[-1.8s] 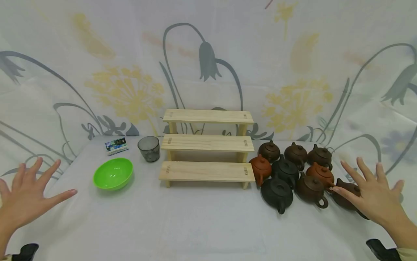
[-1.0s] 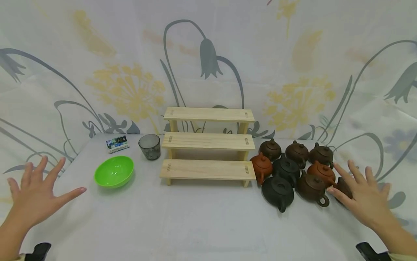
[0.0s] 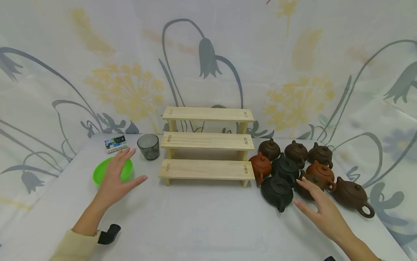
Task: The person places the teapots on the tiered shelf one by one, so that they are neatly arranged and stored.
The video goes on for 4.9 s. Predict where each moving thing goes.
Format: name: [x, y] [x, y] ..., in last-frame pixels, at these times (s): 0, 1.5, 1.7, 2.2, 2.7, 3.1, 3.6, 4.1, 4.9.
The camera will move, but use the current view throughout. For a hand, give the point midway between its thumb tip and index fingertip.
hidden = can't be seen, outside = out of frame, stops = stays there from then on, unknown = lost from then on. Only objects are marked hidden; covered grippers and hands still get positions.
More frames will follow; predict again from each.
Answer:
black clay teapot: [277, 191] [277, 191] [277, 191] [279, 186] [283, 174] [272, 162] [253, 150] [236, 135] [205, 118]
left hand: [143, 163] [169, 152] stops
right hand: [296, 189] [281, 208] [280, 207] [285, 201] [288, 192] [280, 181] [262, 168] [242, 151] [208, 132]

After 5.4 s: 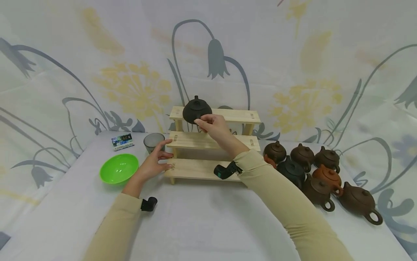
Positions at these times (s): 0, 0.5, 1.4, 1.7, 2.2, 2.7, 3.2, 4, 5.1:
right hand: [198, 122] [191, 120] [221, 138] [238, 149] [259, 167] [279, 180] [311, 189] [332, 203] [319, 202]

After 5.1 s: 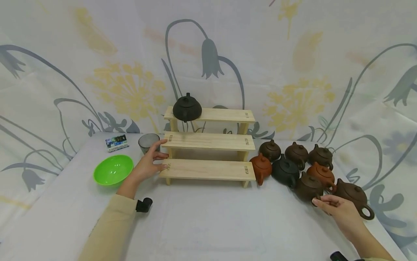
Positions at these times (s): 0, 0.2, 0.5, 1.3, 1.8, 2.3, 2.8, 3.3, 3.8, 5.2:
dark brown clay teapot: [309, 188] [311, 184] [310, 177] [277, 156] [255, 142] [234, 124] [219, 112] [213, 107] stops
right hand: [313, 200] [316, 196] [316, 191] [285, 170] [263, 154] [241, 135] [223, 121] [214, 115] [217, 120] [273, 146]

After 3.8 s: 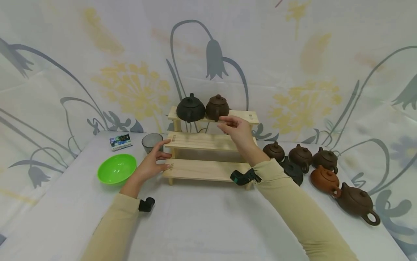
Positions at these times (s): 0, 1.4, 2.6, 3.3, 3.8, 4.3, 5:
right hand: [221, 121] [277, 148] [329, 173] [354, 189] [370, 204] [371, 215] [372, 206]

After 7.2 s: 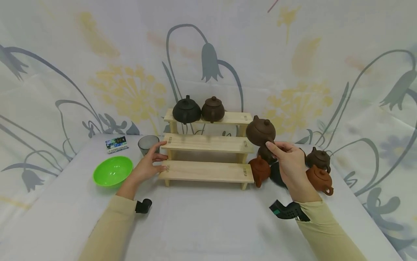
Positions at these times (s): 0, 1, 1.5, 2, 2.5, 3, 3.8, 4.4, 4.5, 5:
large brown clay teapot: [261, 131] [239, 111] stops
red-orange clay teapot: [260, 170] [260, 170] [260, 170] [260, 170] [260, 170] [260, 170] [260, 168] [263, 168] [264, 167] [266, 156]
right hand: [270, 142] [243, 117] [241, 118] [251, 136] [260, 156] [265, 174] [260, 183] [264, 178] [265, 177] [268, 170]

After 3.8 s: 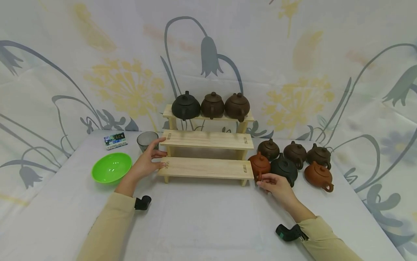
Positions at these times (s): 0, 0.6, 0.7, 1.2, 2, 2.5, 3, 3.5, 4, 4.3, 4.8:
red-orange clay teapot: [260, 165] [263, 166] [264, 164] [267, 153] [231, 144] [209, 141] [188, 138] [183, 135] stops
right hand: [260, 180] [264, 175] [265, 174] [268, 167] [233, 159] [208, 155] [187, 151] [181, 150] [183, 149] [193, 151] [219, 152]

